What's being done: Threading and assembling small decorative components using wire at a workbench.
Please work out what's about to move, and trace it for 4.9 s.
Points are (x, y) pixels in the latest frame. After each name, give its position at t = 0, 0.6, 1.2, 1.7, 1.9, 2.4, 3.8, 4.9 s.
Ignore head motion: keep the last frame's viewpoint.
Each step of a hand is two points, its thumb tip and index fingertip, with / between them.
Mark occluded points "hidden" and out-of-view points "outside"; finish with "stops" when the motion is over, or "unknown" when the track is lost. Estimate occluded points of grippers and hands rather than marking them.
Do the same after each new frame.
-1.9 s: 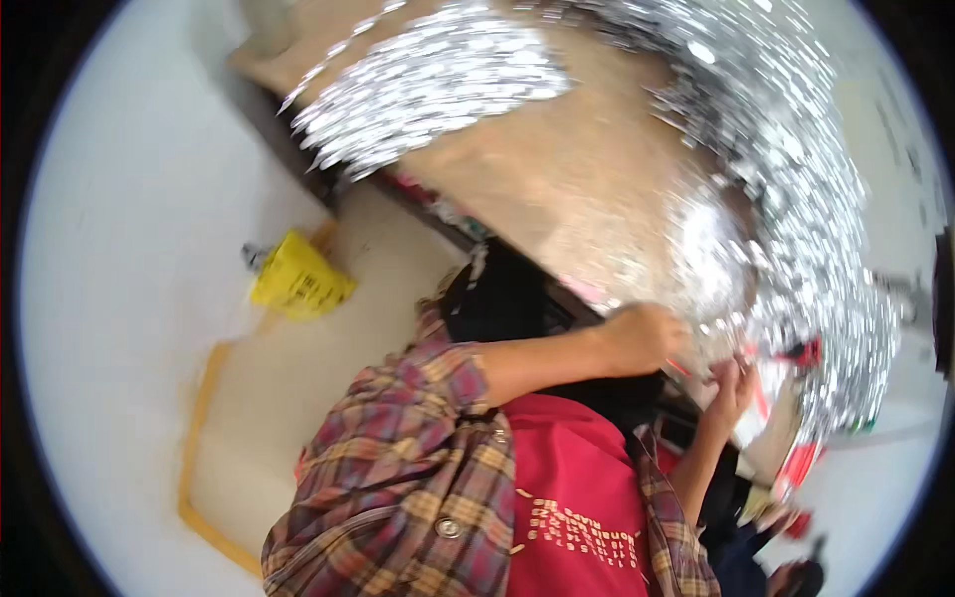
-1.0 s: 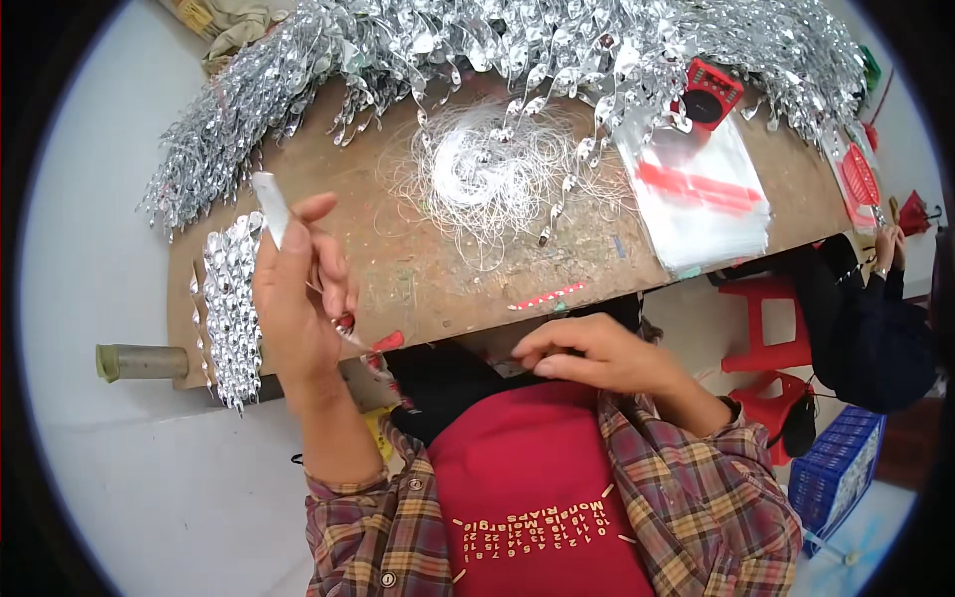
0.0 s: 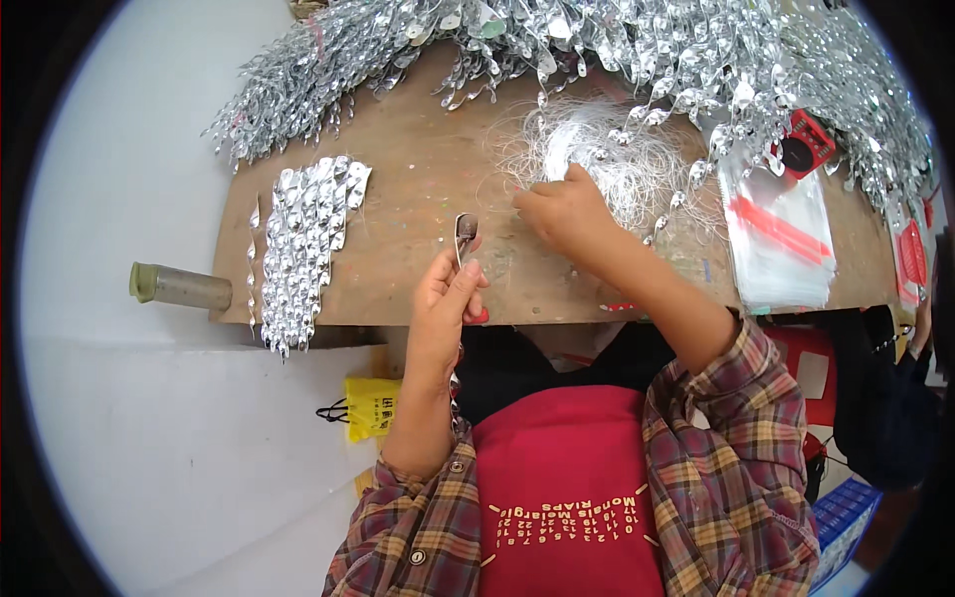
silver twisted spiral ornament: (464, 246) (486, 244) (534, 244) (531, 271) (532, 266) (510, 259) (531, 254) (593, 271)
thin white string: (515, 201) (555, 225) (564, 241) (579, 267) (571, 282) hidden hidden (622, 275)
left hand: (473, 263)/(478, 242) (508, 276)/(505, 245) (554, 277)/(550, 273) (559, 292)/(558, 288) (554, 293)/(552, 292) (540, 280)/(534, 274) (552, 281)/(547, 286) (589, 297)/(601, 263)
right hand: (533, 209)/(531, 206) (555, 227)/(556, 230) (574, 240)/(568, 240) (593, 267)/(584, 244) (587, 291)/(582, 281) (836, 151)/(836, 147) (811, 122)/(805, 110) (641, 284)/(643, 275)

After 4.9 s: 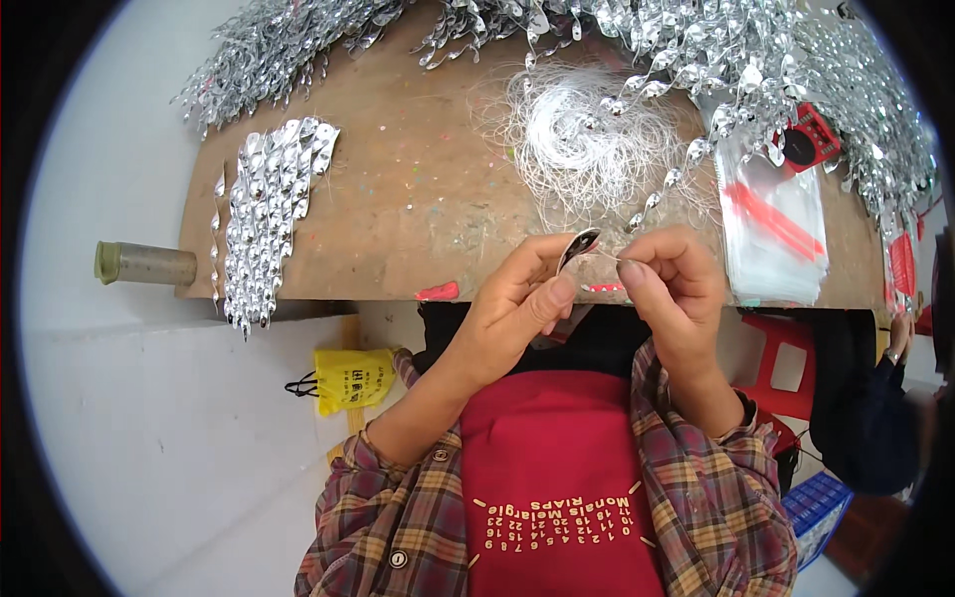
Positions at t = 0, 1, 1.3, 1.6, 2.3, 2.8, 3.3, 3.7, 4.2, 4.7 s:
silver twisted spiral ornament: (576, 249) (579, 249) (580, 258) (588, 271) (585, 292) (590, 305) (580, 298) (605, 291) (548, 282) (512, 321)
thin white string: (609, 257) (599, 253) (598, 253) (606, 253) (588, 276) (592, 284) (584, 275) (612, 271) (608, 264) (589, 277)
left hand: (570, 280)/(585, 241) (575, 281)/(580, 239) (579, 291)/(581, 240) (577, 303)/(581, 255) (571, 285)/(574, 283) (574, 299)/(581, 291) (563, 296)/(573, 287) (604, 309)/(598, 265) (550, 300)/(561, 267) (519, 342)/(531, 308)
right hand: (630, 268)/(633, 258) (614, 267)/(619, 264) (611, 267)/(615, 265) (611, 260)/(613, 255) (604, 286)/(600, 278) (604, 297)/(601, 289) (612, 284)/(604, 278) (627, 265)/(616, 263) (655, 239)/(644, 242) (645, 234)/(638, 237)

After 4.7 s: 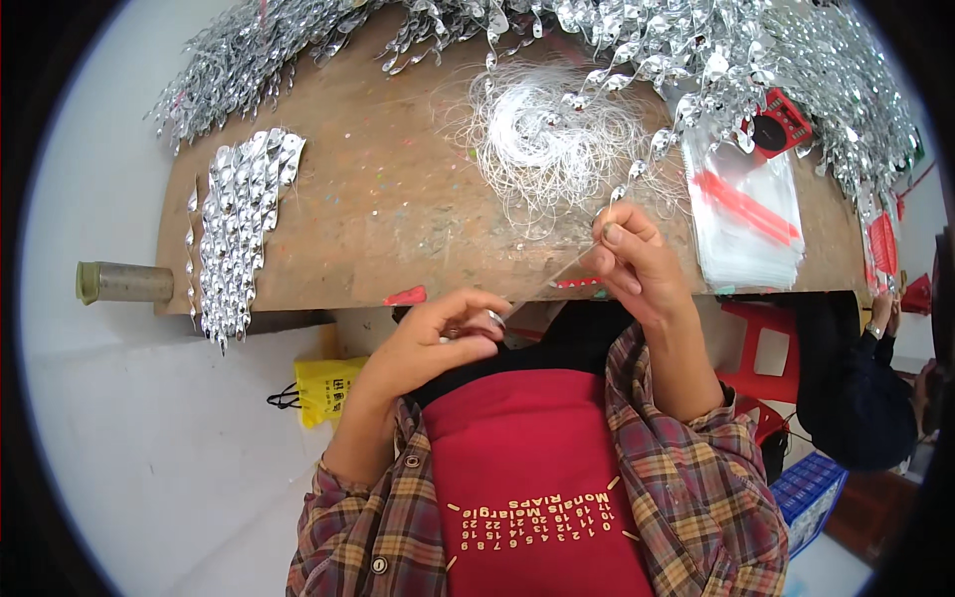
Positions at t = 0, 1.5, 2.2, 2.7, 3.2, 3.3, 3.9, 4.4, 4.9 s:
silver twisted spiral ornament: (480, 322) (528, 323) (525, 330) (523, 332) (522, 330) (522, 330) (524, 331) (648, 280) (243, 224)
thin white string: (555, 275) (556, 272) (552, 270) (547, 274) (550, 280) (548, 282) (564, 275) (776, 205) hidden
left hand: (489, 343)/(499, 309) (540, 280)/(548, 269) (542, 281)/(541, 276) (531, 270)/(539, 272) (535, 276)/(538, 274) (537, 279)/(539, 274) (541, 288)/(553, 283) (583, 345)/(601, 324) (246, 261)/(235, 241)
right hand: (610, 228)/(604, 232) (573, 269)/(572, 263) (563, 273)/(561, 257) (565, 278)/(562, 267) (561, 282)/(561, 269) (561, 280)/(563, 270) (597, 234)/(591, 234) (850, 198)/(844, 156) (726, 190)/(716, 171)

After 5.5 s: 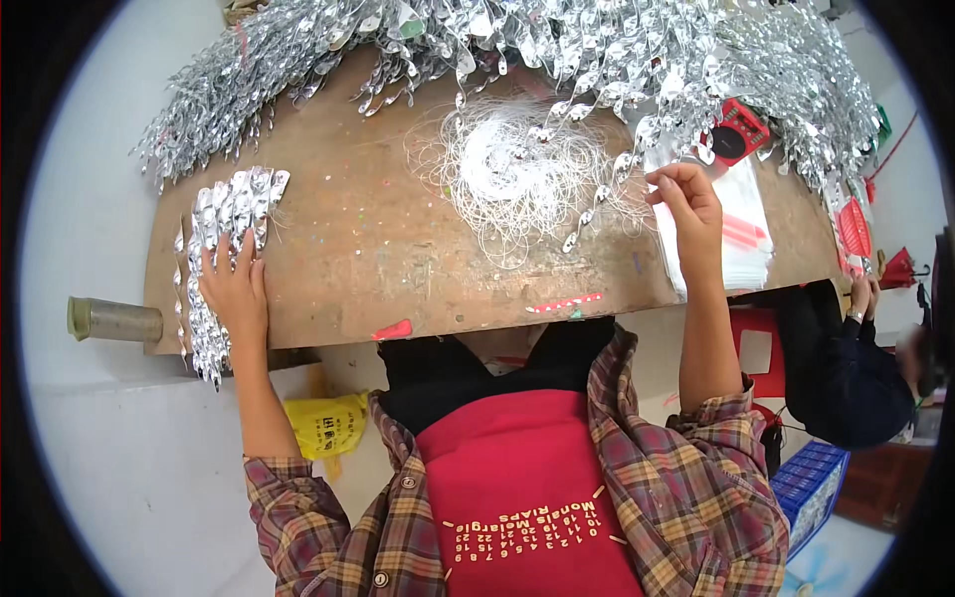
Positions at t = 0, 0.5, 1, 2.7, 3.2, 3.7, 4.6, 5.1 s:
silver twisted spiral ornament: (604, 191) (578, 203) (391, 296) (510, 310) (453, 323) (466, 289) (463, 290) (492, 285)
thin white string: hidden hidden hidden hidden (510, 261) (508, 278) (494, 296) (529, 296)
left hand: (256, 264)/(250, 234) (301, 262)/(287, 226) (364, 204)/(389, 186) (517, 335)/(512, 321) (461, 334)/(462, 320) (510, 309)/(502, 308) (493, 307)/(494, 302) (502, 310)/(511, 260)
right hand: (665, 181)/(660, 174) (600, 208)/(591, 189) (515, 324)/(508, 314) (541, 307)/(538, 299) (522, 264)/(524, 262) (518, 275)/(513, 277) (511, 310)/(508, 294) (546, 302)/(544, 297)

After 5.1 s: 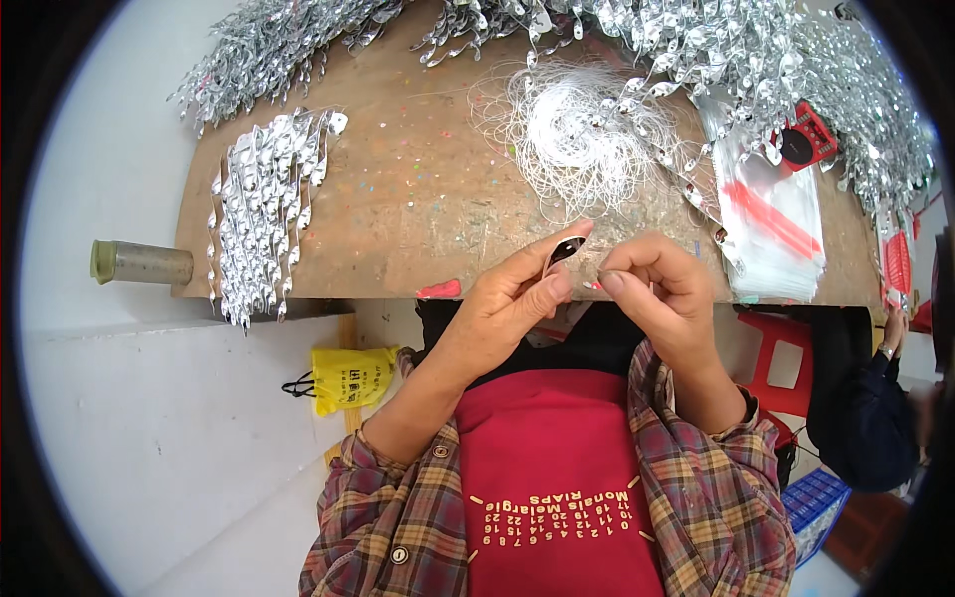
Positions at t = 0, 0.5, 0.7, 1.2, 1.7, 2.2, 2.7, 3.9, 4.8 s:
silver twisted spiral ornament: (561, 254) (568, 253) (571, 255) (576, 266) (586, 299) (583, 306) (581, 279) (525, 330) (564, 324)
thin white string: (595, 270) (588, 264) (590, 262) (590, 263) (595, 279) (587, 289) (599, 270) (589, 289) (573, 284)
left hand: (567, 281)/(581, 230) (557, 270)/(583, 232) (561, 275)/(583, 237) (569, 289)/(581, 247) (575, 311)/(590, 285) (573, 303)/(576, 292) (605, 299)/(598, 269) (531, 343)/(549, 304) (562, 289)/(562, 286)
right hand: (613, 279)/(611, 274) (606, 277)/(607, 275) (606, 277)/(608, 276) (599, 274)/(602, 276) (603, 286)/(602, 276) (598, 301)/(596, 291) (610, 279)/(604, 275) (639, 234)/(631, 237) (594, 285)/(586, 269)

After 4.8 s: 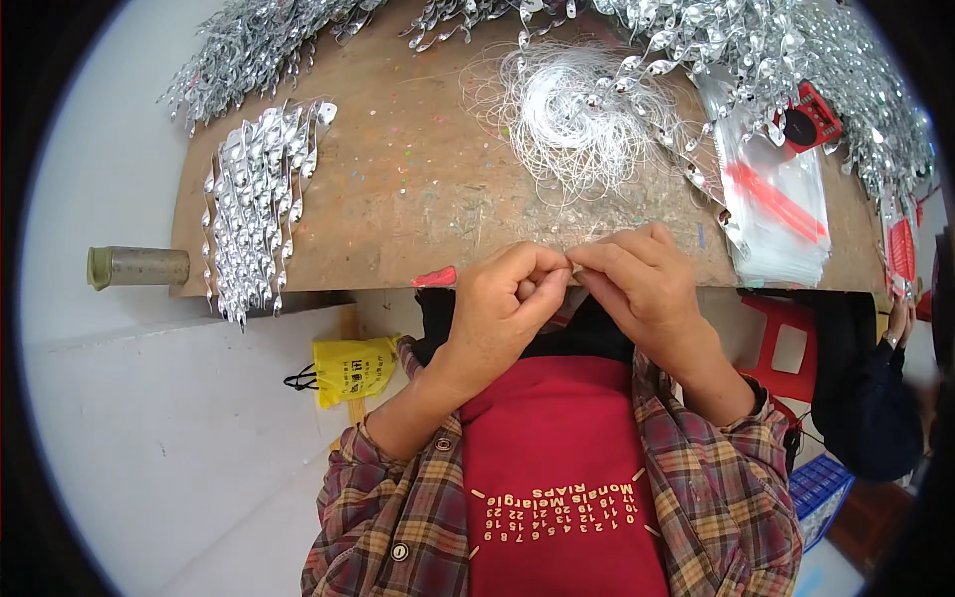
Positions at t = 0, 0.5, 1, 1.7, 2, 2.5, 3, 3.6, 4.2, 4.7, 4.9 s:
silver twisted spiral ornament: (564, 310) (558, 306) (559, 307) (538, 319) (581, 306) (552, 323) (562, 304) (559, 329) (624, 256) (302, 162) (284, 166)
silver twisted spiral ornament: (695, 178) (695, 178) (695, 178) (695, 178) (695, 178) (695, 178) (695, 178) (695, 178) (695, 178) (695, 178) (669, 144)
thin white string: (573, 269) (581, 263) (580, 264) (552, 259) (592, 269) (580, 273) (603, 240) (593, 269) (809, 197) hidden hidden
left hand: (561, 274)/(561, 271) (560, 266)/(571, 256) (561, 271)/(564, 267) (535, 265)/(540, 264) (566, 264)/(575, 261) (564, 262)/(570, 262) (574, 264)/(585, 253) (566, 280)/(578, 276) (585, 300)/(602, 265) (316, 182)/(303, 168) (278, 177)/(261, 165)
right hand: (595, 270)/(585, 253) (594, 266)/(590, 261) (596, 267)/(594, 254) (569, 277)/(576, 266) (604, 257)/(595, 240) (595, 265)/(595, 258) (641, 222)/(634, 218) (627, 238)/(618, 239) (861, 206)/(857, 179) (629, 205)/(616, 191) (692, 179)/(693, 162)

